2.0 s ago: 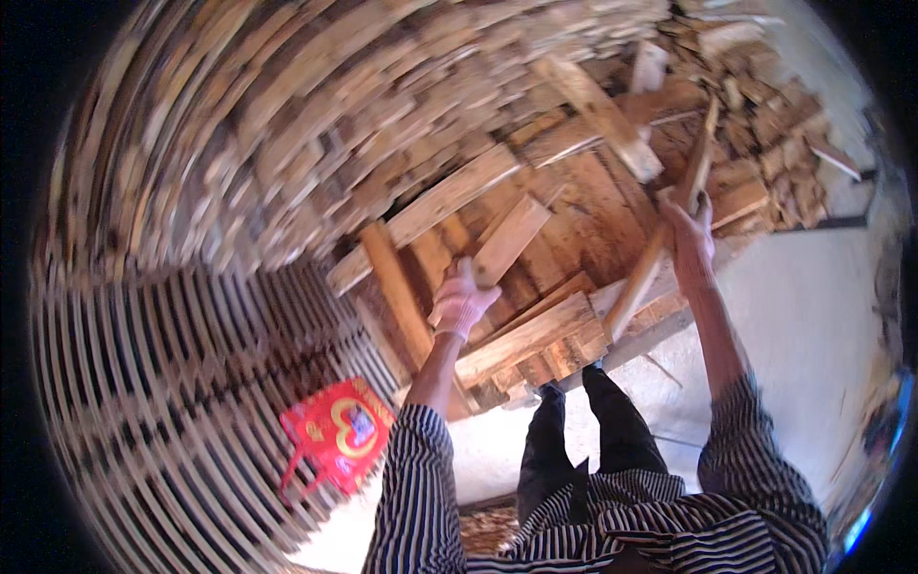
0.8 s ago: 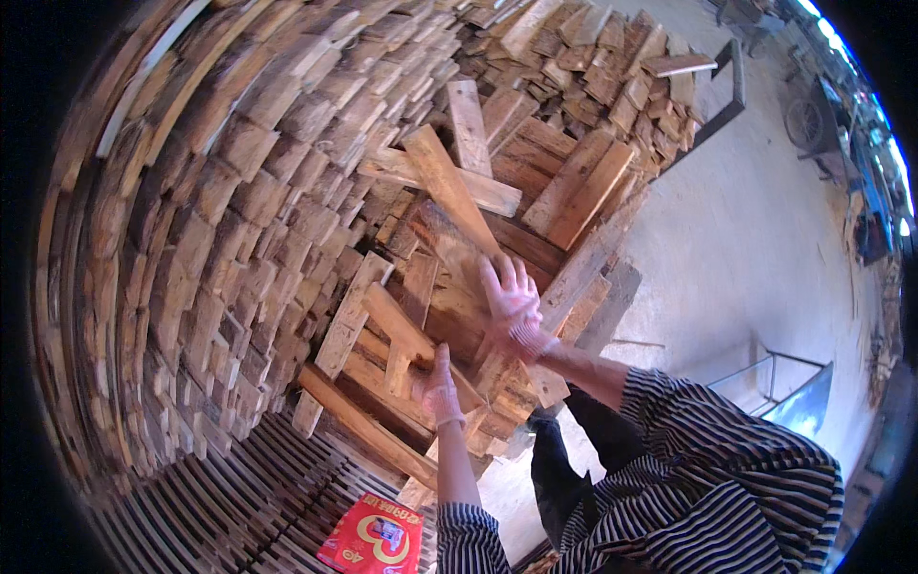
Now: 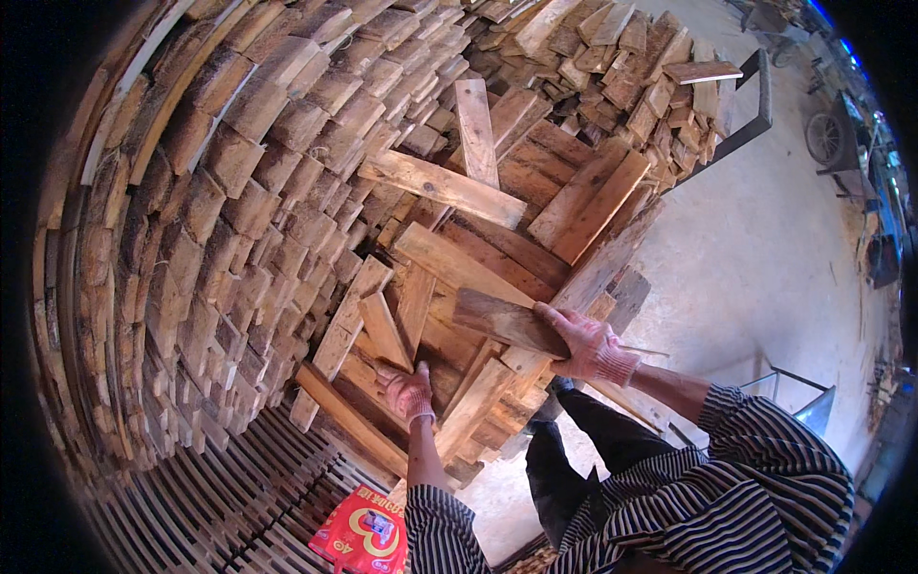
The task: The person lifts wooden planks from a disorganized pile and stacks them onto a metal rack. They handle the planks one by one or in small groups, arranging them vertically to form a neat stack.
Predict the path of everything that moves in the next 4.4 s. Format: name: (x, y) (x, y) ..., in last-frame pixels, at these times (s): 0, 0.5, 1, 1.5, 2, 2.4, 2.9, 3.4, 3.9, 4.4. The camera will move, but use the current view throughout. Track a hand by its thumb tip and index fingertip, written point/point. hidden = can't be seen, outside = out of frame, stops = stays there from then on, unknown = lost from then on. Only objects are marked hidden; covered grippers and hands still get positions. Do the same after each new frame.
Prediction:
long light-orange plank: (524, 316) (525, 279) (654, 229) (642, 59) (645, 41) stops
short tan plank: (384, 333) (377, 335) (378, 336) (395, 357) stops
short brown plank: (509, 323) (510, 295) (623, 191) (683, 33) (736, 71) (732, 70) (744, 77) (659, 61) (662, 182) (674, 236)
pale-edged brown plank: (703, 70) (703, 70) (703, 70) (703, 70) (703, 70) (702, 72) (690, 80) (614, 74) (664, 177) (674, 236)
left hand: (419, 364)/(371, 365) (408, 369)/(369, 369) (408, 361)/(366, 356) (430, 322)/(386, 313) (631, 150)/(611, 121) (693, 95)/(678, 66) (692, 80)/(679, 94) (690, 154)/(648, 124) (575, 220)/(541, 190) (603, 232)/(574, 193)
right hand: (556, 365)/(538, 301) (541, 311)/(511, 264) (662, 267)/(673, 197) (678, 29)/(695, 43) (751, 64)/(742, 65) (754, 69)/(740, 67) (751, 84)/(754, 80) (720, 102)/(691, 63) (699, 189)/(672, 174) (702, 236)/(682, 225)

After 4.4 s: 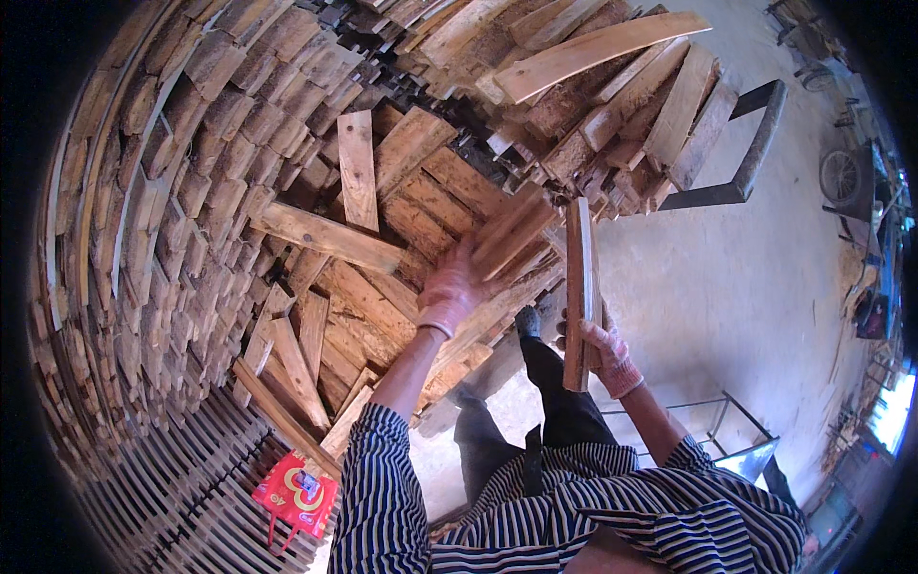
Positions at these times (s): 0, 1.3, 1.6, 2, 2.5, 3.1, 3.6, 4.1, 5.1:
short brown plank: (587, 287) (314, 334) stops
pale-edged brown plank: (574, 297) (310, 346) stops
pair of reddish planks: (505, 241) (326, 304) stops
gray-brown plank: hidden hidden hidden hidden hidden (712, 132) (712, 132) (729, 110) (604, 235)
beige plank: hidden hidden hidden hidden hidden (686, 101) (686, 101) (687, 86) (588, 208)
left hand: (489, 283)/(463, 238) (378, 405)/(345, 378) (378, 412)/(351, 395) (385, 415)/(358, 394) (298, 403)/(276, 407) (300, 374)/(266, 375) (594, 156)/(575, 117) (657, 144)/(642, 100) (548, 368)/(535, 290)
right hand: (586, 323)/(583, 291) (479, 354)/(435, 317) (497, 315)/(457, 300) (500, 320)/(462, 302) (497, 320)/(472, 296) (479, 297)/(475, 294) (464, 306)/(454, 288) (695, 122)/(712, 132) (587, 236)/(570, 229)

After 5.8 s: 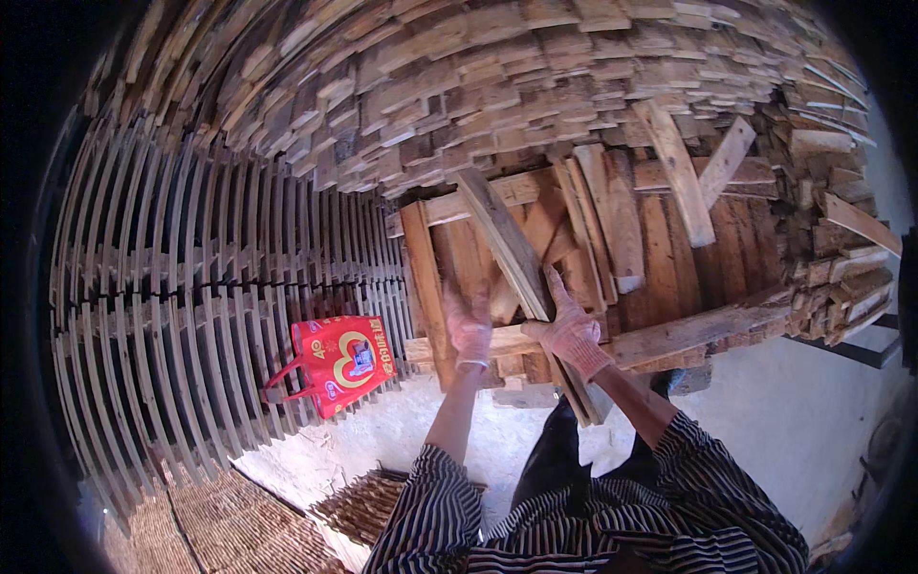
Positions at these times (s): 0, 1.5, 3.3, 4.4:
orange-brown plank: (429, 294) (425, 284) (488, 236) (448, 293)
gray-brown plank: (534, 294) (452, 302) (443, 276) (434, 296)
left hand: (470, 292)/(454, 280) (400, 266)/(419, 266) (448, 288)/(442, 270) (424, 296)/(431, 280)
right hand: (529, 331)/(557, 267) (443, 321)/(456, 283) (470, 292)/(489, 252) (449, 307)/(451, 290)

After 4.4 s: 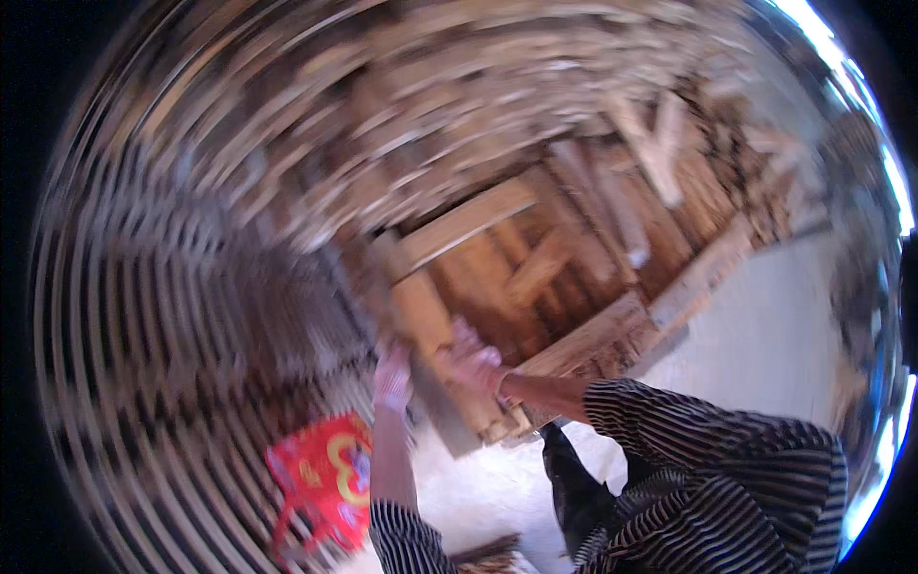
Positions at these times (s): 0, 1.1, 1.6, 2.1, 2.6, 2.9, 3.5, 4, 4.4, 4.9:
bundle of rough planks: hidden (809, 199) (816, 199) (822, 205) (820, 203) (808, 222) (812, 209) (835, 207) (822, 218) (796, 242)
left hand: (402, 363)/(404, 343) (692, 198)/(679, 171) (765, 238)/(765, 195) (765, 235)/(758, 193) (768, 233)/(758, 193) (735, 226)/(721, 214) (754, 211)/(739, 209) (792, 209)/(777, 209) (788, 235)/(761, 226) (754, 336)/(710, 300)
right hand: (451, 359)/(444, 340) (770, 217)/(784, 214) (784, 192)/(790, 214) (787, 196)/(798, 210) (787, 204)/(787, 219) (777, 213)/(784, 233) (792, 223)/(771, 227) (799, 221)/(781, 219) (790, 241)/(765, 235) (762, 278)/(740, 272)

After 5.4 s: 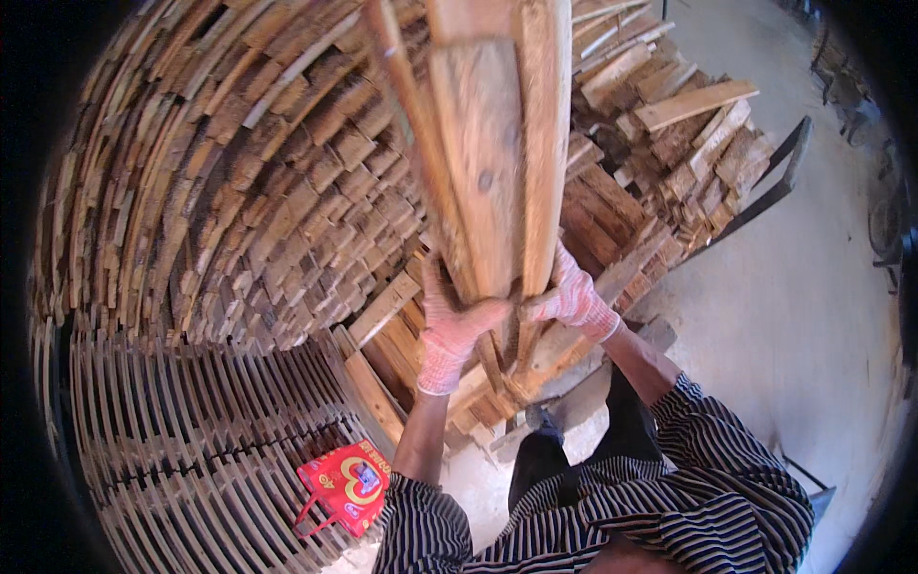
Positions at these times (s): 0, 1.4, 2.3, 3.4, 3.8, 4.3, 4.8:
pale-edged brown plank: hidden (452, 304) (452, 304) (452, 304) (452, 304) (452, 304) (433, 326)
bundle of rough planks: (485, 158) (389, 426) (390, 425) (393, 421) (386, 425) stops
left hand: (516, 307)/(449, 244) (354, 411)/(372, 399) (351, 408)/(367, 397) (362, 403)/(381, 387) (362, 406)/(383, 395) (355, 403)/(378, 394) (349, 402)/(373, 394)
right hand: (520, 319)/(531, 220) (425, 366)/(431, 321) (396, 391)/(394, 360) (373, 410)/(372, 370) (386, 410)/(389, 368) (428, 326)/(432, 291) (421, 335)/(428, 296)

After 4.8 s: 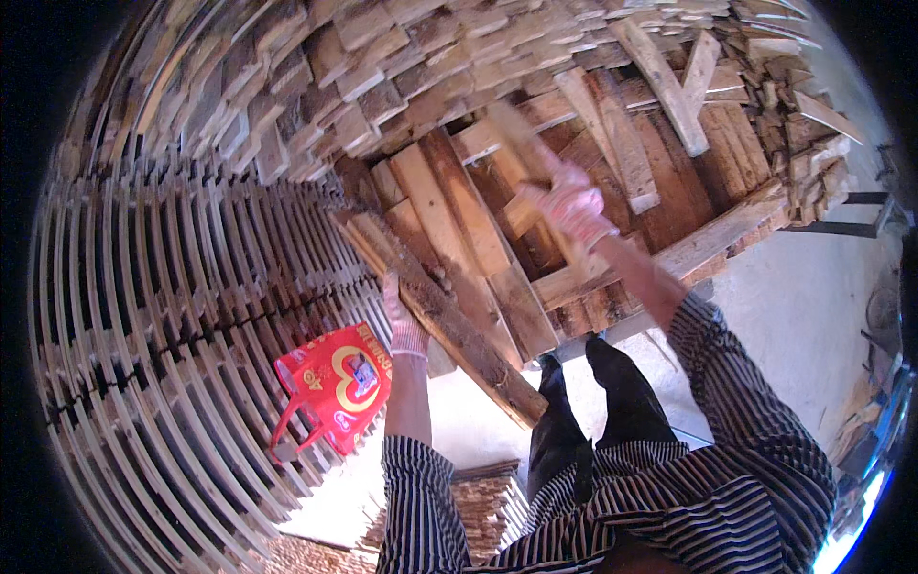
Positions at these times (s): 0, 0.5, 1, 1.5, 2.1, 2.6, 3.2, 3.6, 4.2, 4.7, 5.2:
short tan plank: (525, 212) (525, 212) (525, 212) (543, 201) (500, 272) (518, 301) (519, 259) (514, 266) (535, 267) (532, 273) (529, 273)
pale-edged brown plank: (545, 187) (551, 186) (689, 171) stops
bundle of rough planks: (438, 316) (440, 311) (442, 308) (443, 306) (454, 311) (449, 278) (445, 286) (490, 258) (445, 276) stops
left hand: (387, 271)/(421, 264) (393, 277)/(429, 267) (394, 276)/(424, 267) (397, 275)/(431, 264) (389, 271)/(414, 254) (412, 253)/(434, 237) (404, 247)/(427, 237) (457, 230)/(505, 226) (368, 270)/(356, 273) (372, 246)/(370, 259) (368, 250)/(371, 247)
right hand: (525, 194)/(544, 147) (559, 227)/(572, 172) (602, 178)/(593, 168) (587, 202)/(545, 171) (526, 321)/(528, 259) (503, 322)/(516, 266) (514, 262)/(529, 226) (532, 302)/(544, 242) (582, 224)/(611, 179) (512, 266)/(530, 231) (516, 251)/(532, 228)

